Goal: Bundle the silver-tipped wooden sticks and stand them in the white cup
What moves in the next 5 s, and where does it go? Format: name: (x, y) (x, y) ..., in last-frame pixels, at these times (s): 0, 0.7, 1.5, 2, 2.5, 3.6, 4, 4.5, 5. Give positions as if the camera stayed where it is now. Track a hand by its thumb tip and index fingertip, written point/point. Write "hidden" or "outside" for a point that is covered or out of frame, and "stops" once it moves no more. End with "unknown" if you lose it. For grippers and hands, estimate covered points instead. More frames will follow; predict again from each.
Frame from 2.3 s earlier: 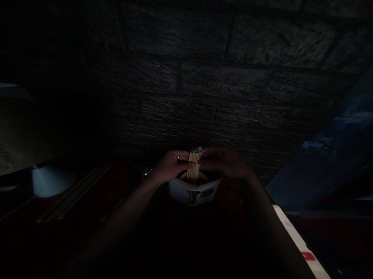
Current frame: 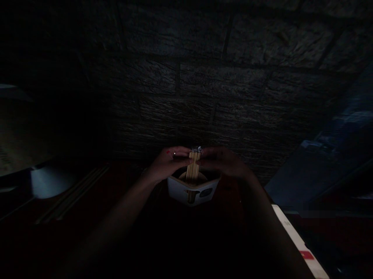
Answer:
left hand: (194, 161)/(194, 153) (197, 165)/(198, 159) (198, 166)/(199, 161) (198, 165)/(198, 161) (198, 165)/(199, 159) (196, 166)/(197, 160) (196, 165)/(197, 160) (196, 166)/(197, 158) (192, 162)/(192, 157)

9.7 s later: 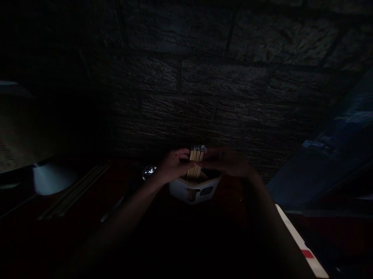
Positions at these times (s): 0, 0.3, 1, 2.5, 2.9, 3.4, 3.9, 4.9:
right hand: (201, 165)/(200, 164) (204, 162)/(201, 158) (203, 164)/(201, 158) (200, 162)/(197, 157) (201, 160)/(199, 158) (202, 161)/(198, 152) (200, 158)/(194, 152) (201, 164)/(195, 158)

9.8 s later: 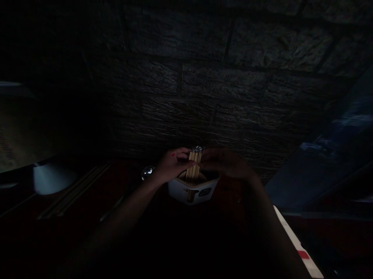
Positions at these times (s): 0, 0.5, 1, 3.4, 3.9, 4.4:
bundle of silver-tipped wooden sticks: (76, 191) (76, 191) (76, 191) hidden hidden (186, 205)
right hand: (201, 166)/(196, 159) (200, 165)/(197, 160) (201, 166)/(197, 160) (149, 244)/(157, 254) (155, 243)/(162, 251) (175, 218)/(175, 208)

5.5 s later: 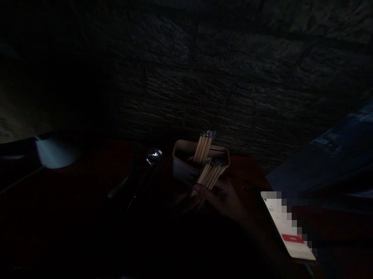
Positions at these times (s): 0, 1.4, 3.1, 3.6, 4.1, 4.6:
bundle of silver-tipped wooden sticks: (206, 184) (207, 181) (207, 182) (207, 182) (209, 182) (214, 178)
left hand: (198, 196)/(203, 190) (202, 207)/(207, 198) unknown
right hand: (197, 188)/(196, 188) (200, 181)/(196, 180) (204, 178)/(199, 182) (201, 181)/(198, 185) (198, 186)/(197, 192) (205, 176)/(200, 177)

